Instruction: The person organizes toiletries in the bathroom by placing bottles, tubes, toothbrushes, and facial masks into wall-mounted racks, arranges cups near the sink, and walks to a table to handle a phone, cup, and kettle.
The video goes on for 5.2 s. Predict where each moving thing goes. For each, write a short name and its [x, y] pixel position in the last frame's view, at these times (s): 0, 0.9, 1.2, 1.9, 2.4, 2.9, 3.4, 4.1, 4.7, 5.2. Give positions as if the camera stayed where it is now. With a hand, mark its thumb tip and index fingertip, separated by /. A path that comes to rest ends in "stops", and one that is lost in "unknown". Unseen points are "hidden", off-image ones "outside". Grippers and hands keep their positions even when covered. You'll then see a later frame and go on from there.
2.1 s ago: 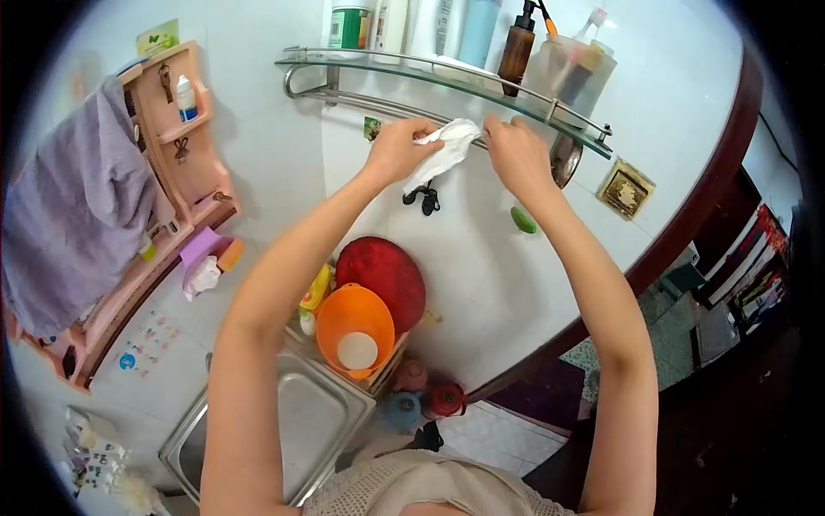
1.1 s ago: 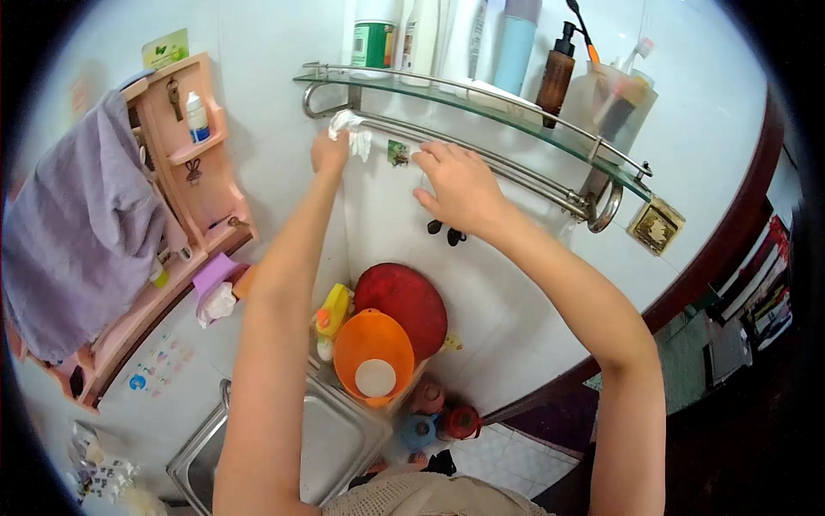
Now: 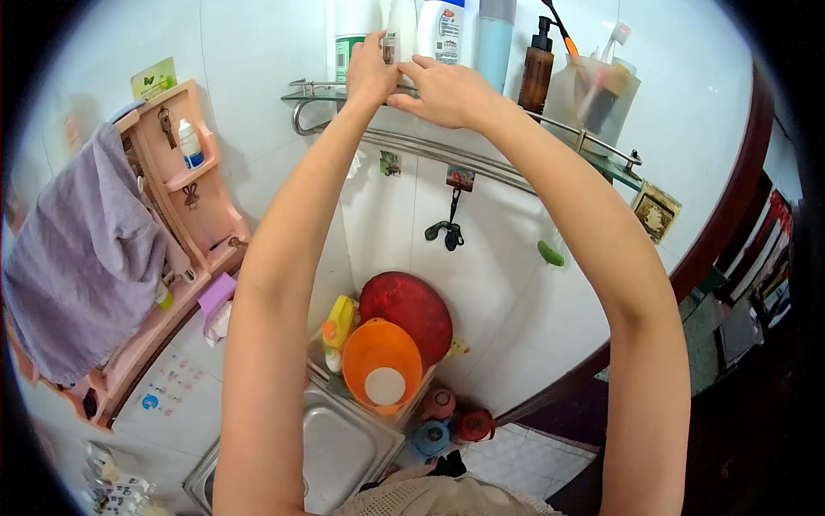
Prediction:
brown pump bottle: [536, 75] [546, 65] [536, 87] [545, 82] [542, 98] stops
white cosmetic tube: [480, 101] [480, 101] [485, 102] [498, 105] [507, 108] [487, 101] hidden hidden [218, 105] [150, 174]
white bottle with blue cap: [441, 31] [449, 30] [447, 48] [447, 48] [447, 48] [447, 48] [423, 27] [429, 33] [437, 52] [437, 52]
left hand: [403, 64]/[380, 33] [458, 65]/[464, 47] [522, 65]/[522, 42] [552, 99]/[528, 91] [500, 105]/[490, 98] [479, 95]/[477, 90] [477, 68]/[447, 60] [472, 91]/[443, 76] [241, 111]/[240, 108] [178, 180]/[181, 176]
right hand: [393, 101]/[404, 73] [477, 110]/[510, 88] [526, 75]/[551, 84] [620, 88]/[630, 73] [571, 69]/[577, 46] [512, 95]/[510, 95] [451, 25]/[445, 20] [455, 41]/[439, 22] [269, 117]/[285, 86] [197, 170]/[192, 196]

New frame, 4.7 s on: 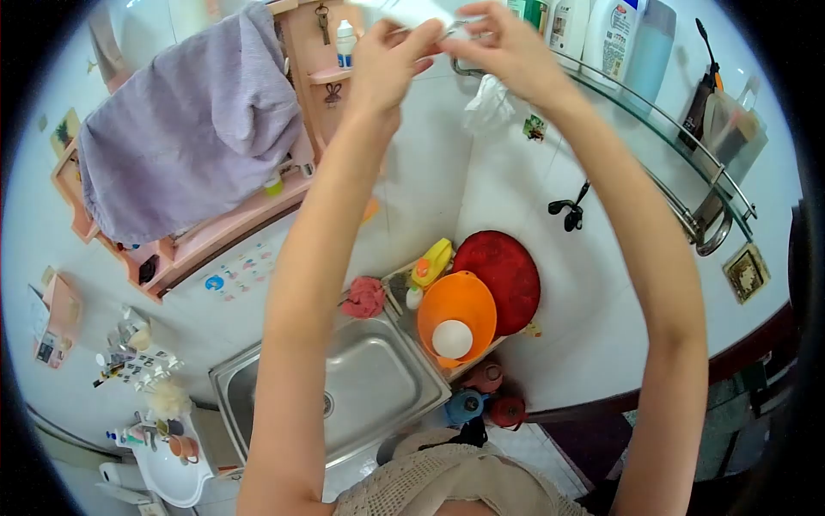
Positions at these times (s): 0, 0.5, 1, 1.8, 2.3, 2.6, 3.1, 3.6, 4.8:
white cosmetic tube: [412, 10] [316, 51] [308, 33] [306, 30] [321, 32] [316, 28] [309, 40] [309, 40] hidden
left hand: [439, 23]/[428, 22] [347, 65]/[344, 66] [327, 57]/[305, 51] [324, 51]/[295, 48] [325, 58]/[315, 53] [338, 65]/[311, 46] [376, 140]/[361, 94] [296, 315]/[277, 285] outside
right hand: [461, 40]/[476, 19] [372, 62]/[354, 87] [372, 109]/[369, 130] [389, 153]/[378, 170] [408, 158]/[401, 168] [403, 170]/[400, 173] [350, 116]/[353, 72] [244, 224]/[202, 189] [59, 415]/[49, 392]

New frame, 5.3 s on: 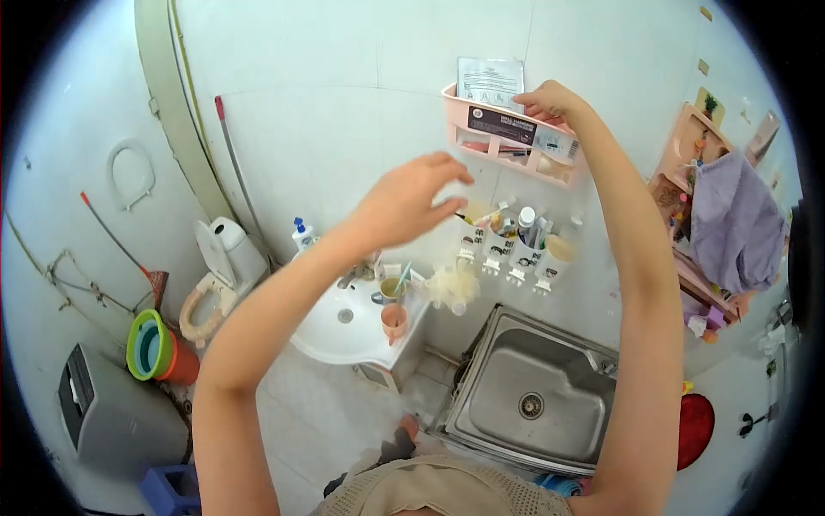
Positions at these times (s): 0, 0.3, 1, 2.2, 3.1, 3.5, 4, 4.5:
blue facial mask packet: [490, 83] [504, 57] [500, 74] [487, 92] [480, 95] stops
left hand: [462, 204]/[467, 182] [487, 77]/[475, 67] [483, 70]/[486, 69] [467, 73]/[466, 62] [484, 224]/[487, 211] [479, 228]/[483, 216] [489, 235]/[477, 189] [501, 214]/[489, 209]
right hand: [513, 101]/[531, 111] [514, 50]/[521, 53] [544, 132]/[547, 137] [550, 107]/[556, 104] [534, 241]/[547, 226] [518, 222]/[526, 203] [520, 242]/[536, 231] [523, 263]/[530, 252]

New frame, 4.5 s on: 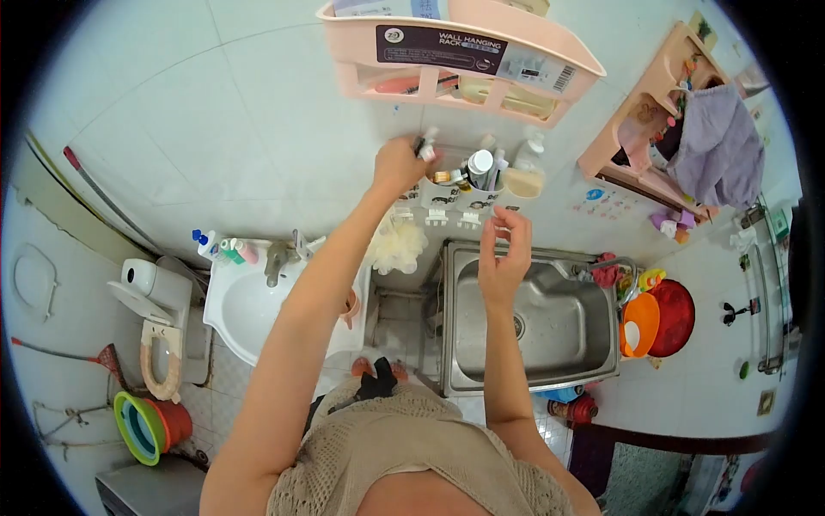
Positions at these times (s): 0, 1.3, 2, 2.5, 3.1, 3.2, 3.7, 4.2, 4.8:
pale yellow toothbrush: [425, 147] [390, 131] hidden hidden hidden hidden hidden hidden hidden
bunch of yellow and orange toothbrushes: [442, 177] [427, 125] [409, 141] [389, 140] stops
green and pink toothbrush: hidden [460, 171] [460, 171] [460, 171] [467, 154] [450, 157] [412, 154] [411, 149] [408, 142]
lavender toothbrush: [496, 168] [496, 168] [496, 168] [496, 168] [496, 168] [496, 168] [496, 168] [501, 166] [530, 162]
left hand: [436, 155]/[418, 152] [447, 127]/[446, 134] [428, 136]/[406, 111] [430, 158]/[432, 130] [469, 170]/[463, 159] [460, 147]/[450, 139] [416, 140]/[413, 121] [425, 162]/[426, 128] [478, 180]/[478, 156]
right hand: [490, 227]/[498, 211] [497, 243]/[499, 234] [492, 242]/[492, 235] [469, 206]/[475, 180] [485, 211]/[499, 186] [484, 211]/[497, 188] [478, 213]/[488, 191] [490, 187]/[506, 171] [518, 172]/[522, 171]

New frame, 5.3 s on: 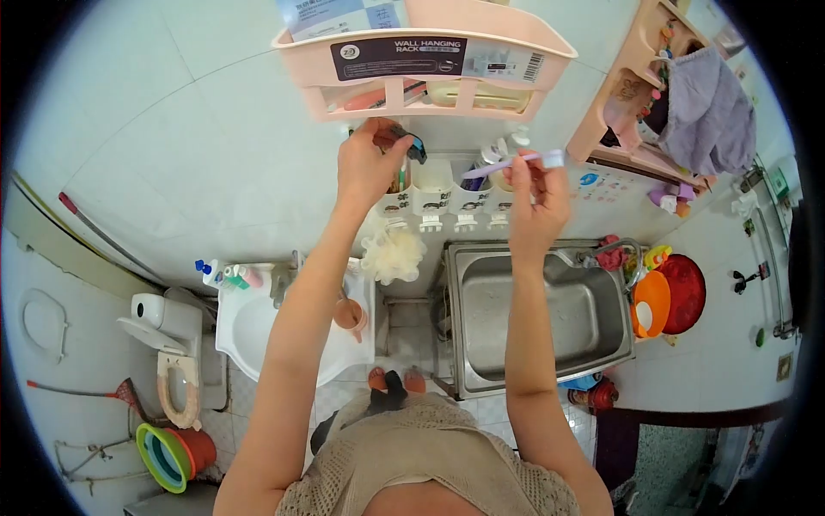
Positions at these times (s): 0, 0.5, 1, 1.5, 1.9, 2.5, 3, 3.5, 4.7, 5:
lavender toothbrush: [513, 163] [442, 150] [411, 157] stops
black and blue razor: [411, 146] [425, 168] hidden hidden hidden hidden [419, 174] stops
clear bottle with white cap: [487, 163] [482, 162] [478, 161] [462, 149] [457, 145] [464, 142] stops
small green and white toothpaste tube: hidden hidden hidden [482, 166] [487, 166] [454, 162] [432, 172] stops
large pale toothpaste tube: [518, 141] [518, 141] [518, 141] [518, 141] [518, 141] [518, 141] [518, 141] [518, 141] [522, 145] [540, 126]
left hand: [410, 141]/[395, 132] [415, 151]/[398, 148] [457, 173]/[449, 150] [462, 162]/[449, 149] [460, 163]/[447, 150] [412, 176]/[415, 161] [376, 190]/[382, 181] [401, 192]/[404, 184] [407, 204]/[412, 196] [402, 203]/[406, 195]
right hand: [518, 161]/[520, 155] [443, 152]/[446, 143] [486, 176]/[488, 164] [487, 160]/[496, 159] [506, 150]/[517, 152] [486, 139]/[487, 136] [427, 150]/[446, 155] [518, 157]/[521, 163] [518, 145]/[531, 142] [557, 113]/[569, 115]

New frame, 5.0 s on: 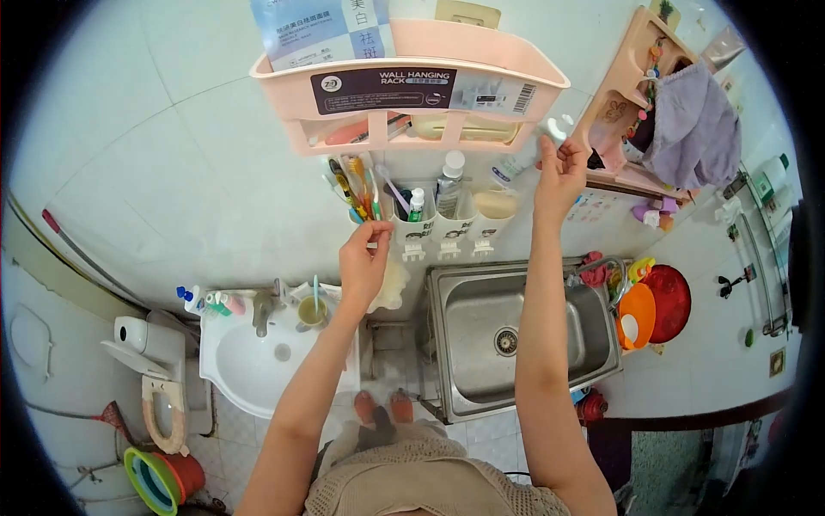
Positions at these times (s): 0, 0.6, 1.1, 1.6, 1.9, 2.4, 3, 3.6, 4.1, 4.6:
blue facial mask packet: [325, 30] [325, 30] [325, 30] [325, 30] [325, 30] [339, 10] [368, 17] hidden hidden hidden
large pale toothpaste tube: [526, 154] [458, 194] stops
left hand: [384, 235]/[389, 226] [386, 235]/[391, 226] [406, 232]/[410, 223] [378, 233]/[379, 224] [358, 205]/[337, 173] [299, 32]/[276, 19] [294, 31]/[275, 8] [227, 201]/[193, 158] [258, 388]/[256, 375] [234, 399]/[235, 389]
right hand: [543, 139]/[554, 140] [464, 178]/[486, 179] [458, 198]/[483, 182] [489, 213]/[496, 216] [595, 169]/[602, 136] [524, 98]/[550, 47] [485, 124]/[505, 46] [397, 249]/[401, 225] [320, 342]/[324, 325] [327, 351]/[337, 336]

